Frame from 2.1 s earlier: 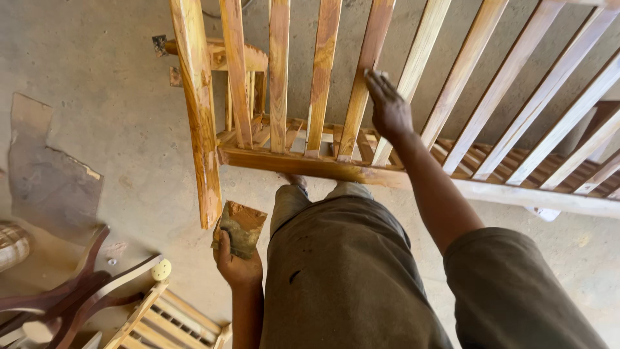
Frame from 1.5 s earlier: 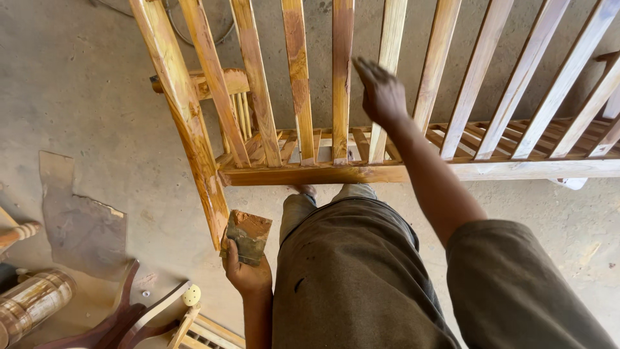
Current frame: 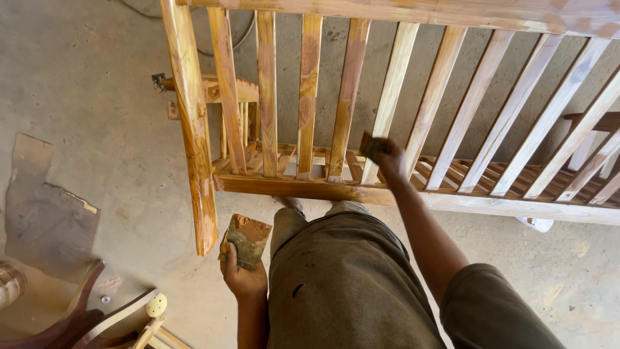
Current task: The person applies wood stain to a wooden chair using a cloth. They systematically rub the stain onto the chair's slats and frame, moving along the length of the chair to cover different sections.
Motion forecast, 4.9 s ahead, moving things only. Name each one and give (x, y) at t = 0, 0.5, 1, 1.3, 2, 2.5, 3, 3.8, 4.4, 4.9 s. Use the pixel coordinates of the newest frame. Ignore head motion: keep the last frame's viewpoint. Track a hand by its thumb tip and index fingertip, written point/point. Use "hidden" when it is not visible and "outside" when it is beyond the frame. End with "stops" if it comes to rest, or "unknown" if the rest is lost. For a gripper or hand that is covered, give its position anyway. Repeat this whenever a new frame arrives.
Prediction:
metal plate with brown filler paste: (246, 240) (252, 250) (252, 236) (257, 242) (263, 243) (265, 282) (236, 284) (339, 191) (339, 192) (324, 223)
small dark applicator (scraper): (371, 145) (406, 61) (415, 46) (407, 59) (395, 164) (380, 176) (382, 171) (373, 199) (454, 147) (438, 77)
left hand: (227, 246)/(230, 233) (231, 257)/(233, 243) (233, 244)/(234, 227) (238, 252)/(240, 235) (243, 250)/(247, 234) (247, 291)/(249, 273) (218, 294)/(219, 278) (320, 184)/(329, 190) (317, 190)/(323, 181) (301, 227)/(303, 214)
right hand: (374, 153)/(372, 140) (402, 87)/(389, 56) (432, 70)/(410, 43) (419, 77)/(395, 58) (400, 166)/(385, 155) (381, 174)/(369, 166) (386, 183)/(371, 169) (388, 217)/(373, 201) (462, 159)/(452, 143) (431, 88)/(423, 66)

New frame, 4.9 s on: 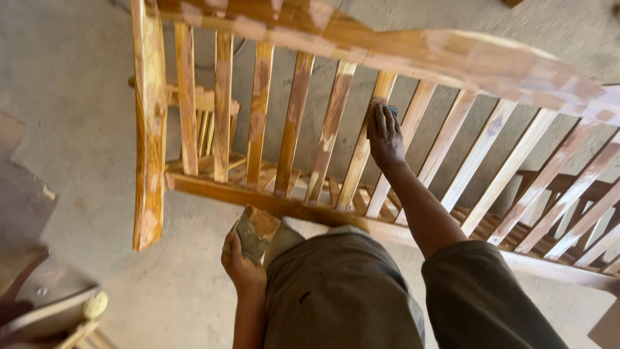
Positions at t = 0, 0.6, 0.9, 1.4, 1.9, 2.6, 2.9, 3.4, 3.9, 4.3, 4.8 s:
metal plate with brown filler paste: (257, 233) (246, 231) (238, 234) (232, 240) (235, 239) (219, 247) (198, 246) (179, 278) (187, 279) (203, 273) (198, 284)
small dark applicator (scraper): (384, 114) (386, 101) (367, 159) (395, 90) (389, 133) (373, 162) (360, 206) (361, 195) (375, 161) (376, 194) (365, 182)
left hand: (232, 233)/(239, 221) (219, 233)/(230, 220) (213, 234)/(223, 222) (207, 243)/(218, 230) (209, 241)/(220, 228) (194, 248)/(206, 235) (173, 244)/(184, 232) (155, 276)/(167, 263) (160, 279)/(173, 267) (178, 273)/(189, 261) (171, 284)/(186, 270)
right hand: (378, 123)/(371, 103) (393, 106)/(378, 89) (371, 166)/(356, 156) (398, 97)/(388, 77) (393, 144)/(378, 128) (376, 177)/(365, 159) (361, 210)/(352, 197) (363, 206)/(353, 184) (382, 171)/(367, 148) (380, 200)/(370, 185) (371, 193)/(356, 174)

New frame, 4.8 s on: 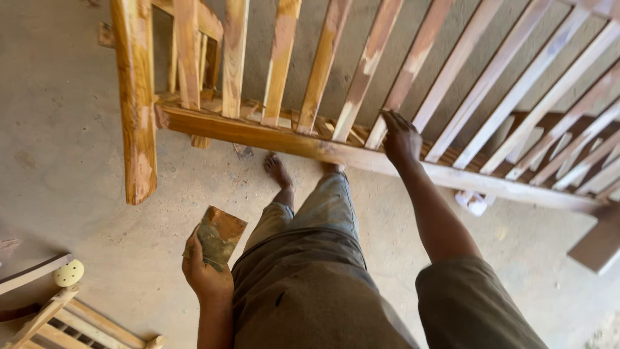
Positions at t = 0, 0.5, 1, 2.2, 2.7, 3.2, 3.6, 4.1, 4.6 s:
metal plate with brown filler paste: (220, 237) (221, 233) (245, 189) (308, 221) (288, 199) (287, 204) (273, 203) (257, 215) (243, 211)
small dark applicator (scraper): (390, 118) (391, 114) (441, 122) outside (403, 130) (478, 14) (402, 138) (431, 100) (441, 99)
left hand: (190, 239)/(202, 222) (191, 235)/(202, 219) (218, 187)/(225, 175) (289, 230)/(289, 213) (265, 205)/(269, 186) (262, 211)/(268, 191) (248, 210)/(255, 190) (231, 219)/(238, 201) (216, 213)/(224, 194)
right hand: (396, 130)/(381, 109) (393, 126)/(380, 97) (444, 131)/(440, 116) (477, 11)/(467, 1) (407, 137)/(396, 121) (482, 23)/outside (405, 151)/(393, 135) (426, 121)/(424, 91) (447, 111)/(433, 87)

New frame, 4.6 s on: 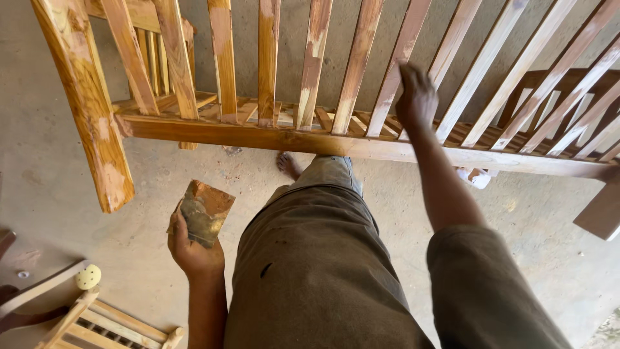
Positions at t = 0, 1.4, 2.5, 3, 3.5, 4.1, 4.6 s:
metal plate with brown filler paste: (205, 211) (236, 183) (233, 184) (236, 197) (242, 191) (289, 195) (309, 194)
small dark applicator (scraper): (409, 73) (376, 148) (405, 38) (378, 126) (377, 133) (376, 141) (468, 40)
left hand: (175, 217)/(185, 197) (208, 184)/(221, 167) (202, 188)/(212, 171) (206, 204)/(216, 184) (215, 200)/(221, 178) (262, 204)/(267, 188) (282, 200)/(288, 184)
right hand: (417, 85)/(398, 61) (389, 123)/(379, 119) (420, 46)/(420, 42) (380, 121)/(382, 114) outside (380, 155)/(368, 141) (476, 48)/(473, 35)

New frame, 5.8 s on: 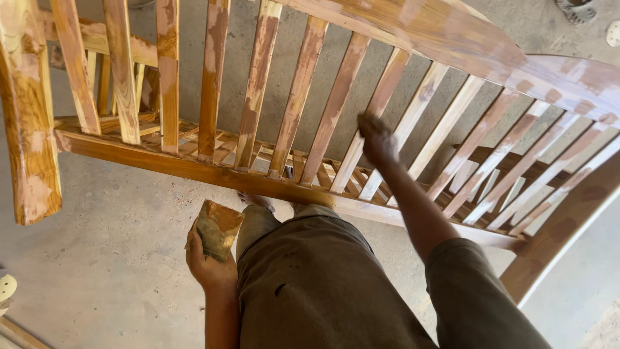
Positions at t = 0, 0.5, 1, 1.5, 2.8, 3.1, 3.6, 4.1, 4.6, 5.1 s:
metal plate with brown filler paste: (218, 229) (211, 230) (217, 216) (222, 231) (258, 208) (250, 228) (229, 222) (198, 246) (214, 255) (204, 243)
small dark applicator (scraper): (367, 123) (417, 69) (394, 121) (354, 161) (286, 213) (268, 223) (329, 219) (365, 146) (373, 137) (357, 180)
left hand: (189, 233)/(201, 214) (182, 237)/(194, 220) (187, 219)/(199, 202) (193, 233)/(206, 215) (234, 205)/(248, 198) (231, 226)/(245, 209) (200, 223)/(221, 215) (171, 249)/(185, 234) (186, 259)/(197, 242) (177, 245)/(187, 229)
right hand: (368, 125)/(353, 115) (419, 72)/(419, 63) (395, 122)/(395, 120) (348, 171)/(346, 154) (304, 230)/(290, 219) (277, 242)/(262, 227) (336, 233)/(331, 217) (368, 160)/(360, 133) (380, 148)/(366, 131) (361, 187)/(350, 172)

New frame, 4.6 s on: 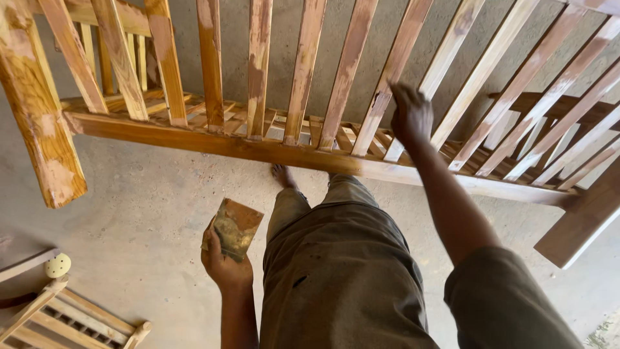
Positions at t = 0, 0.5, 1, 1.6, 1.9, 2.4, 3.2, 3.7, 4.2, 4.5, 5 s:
metal plate with brown filler paste: (235, 228) (224, 216) (221, 224) (225, 220) (226, 226) (206, 222) (210, 243) (210, 241) (294, 196) (304, 188) (324, 173)
small dark applicator (scraper): (396, 89) (380, 140) (390, 101) (413, 35) (393, 85) (367, 150) (392, 109) (371, 153) (351, 211) (330, 198) (447, 111)
left hand: (208, 233)/(217, 216) (197, 220)/(205, 204) (191, 229)/(201, 211) (193, 227)/(205, 208) (195, 230)/(205, 212) (178, 226)/(191, 204) (179, 246)/(191, 228) (184, 246)/(198, 225) (276, 185)/(288, 178) (291, 181)/(302, 175) (300, 170)/(305, 159)
right hand: (405, 102)/(389, 83) (385, 147)/(372, 132) (395, 115)/(381, 90) (424, 42)/(402, 29) (406, 101)/(382, 80) (375, 158)/(363, 142) (399, 124)/(383, 97) (381, 164)/(366, 147) (370, 231)/(353, 213) (341, 213)/(320, 200) (457, 128)/(450, 108)

